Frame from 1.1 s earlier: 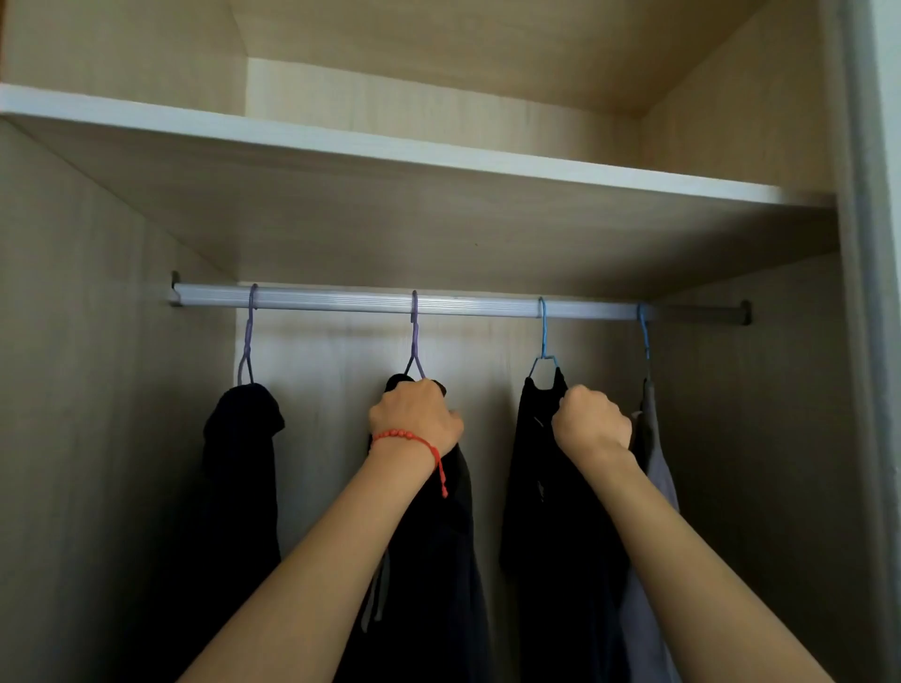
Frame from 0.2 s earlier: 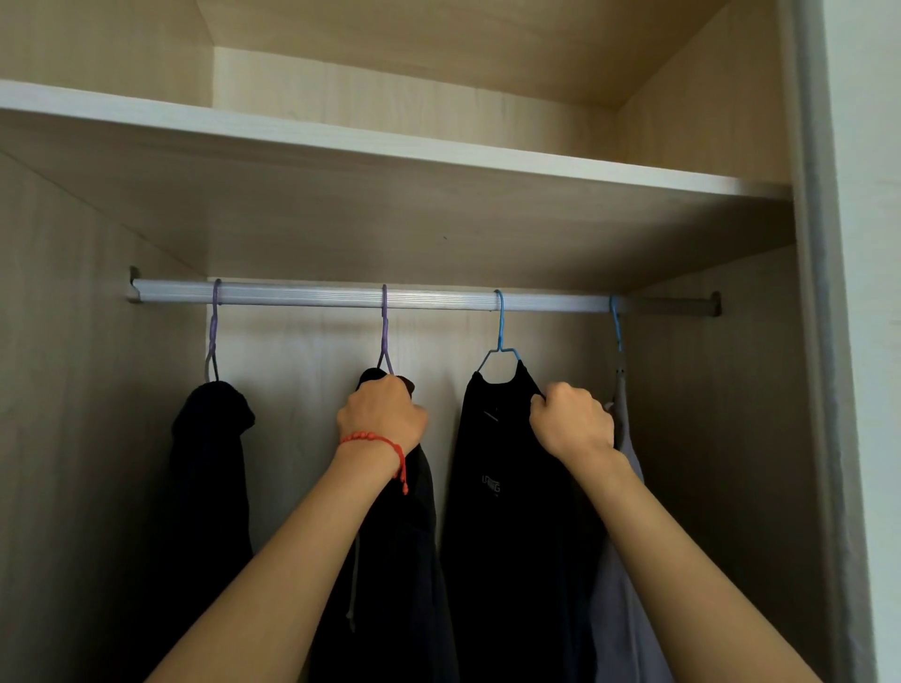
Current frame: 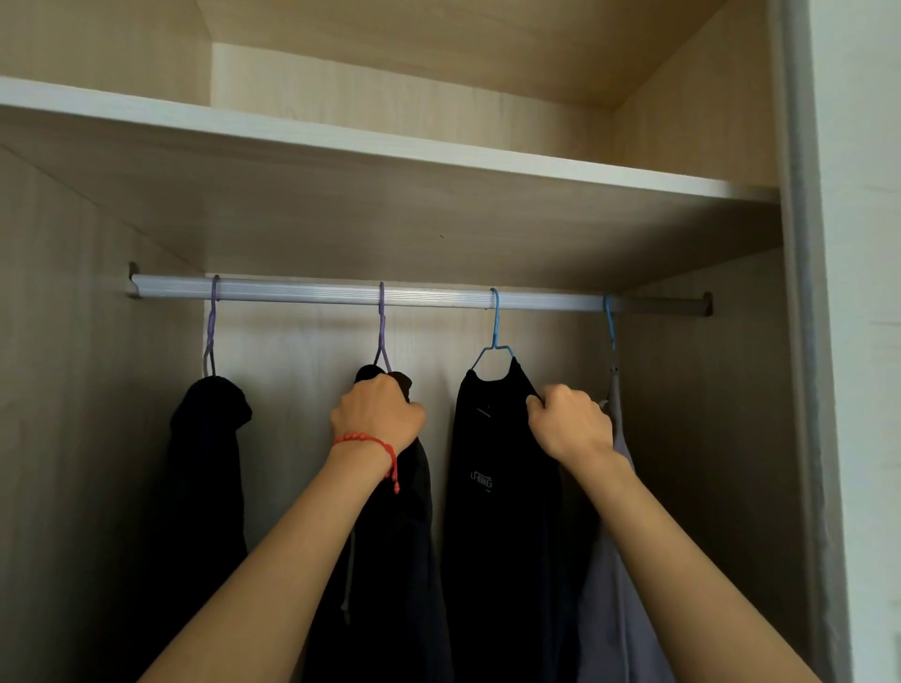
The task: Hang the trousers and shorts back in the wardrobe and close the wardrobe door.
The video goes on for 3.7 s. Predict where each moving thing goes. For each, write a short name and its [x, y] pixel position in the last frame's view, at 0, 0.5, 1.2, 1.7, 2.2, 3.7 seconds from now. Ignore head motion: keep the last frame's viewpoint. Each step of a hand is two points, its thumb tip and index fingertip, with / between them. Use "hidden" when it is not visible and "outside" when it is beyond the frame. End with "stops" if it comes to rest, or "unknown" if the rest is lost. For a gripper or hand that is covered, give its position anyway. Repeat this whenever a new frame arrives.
black garment on blue hanger: [503, 514] [500, 551] [500, 551] [500, 551] [500, 551] hidden
black drawstring hoodie on purple hanger: [389, 546] [393, 571] [380, 619] [357, 637] [351, 653] hidden
white sliding wardrobe door: [855, 338] [855, 338] outside outside [899, 386] outside
left hand: [407, 400]/[405, 405] [422, 420]/[398, 423] [413, 458]/[394, 457] [395, 474]/[386, 460] [378, 499]/[374, 468] outside
right hand: [535, 394]/[543, 414] [644, 361]/[634, 342] [798, 452]/[852, 413] [804, 457]/[862, 416] [664, 467]/[723, 421] outside

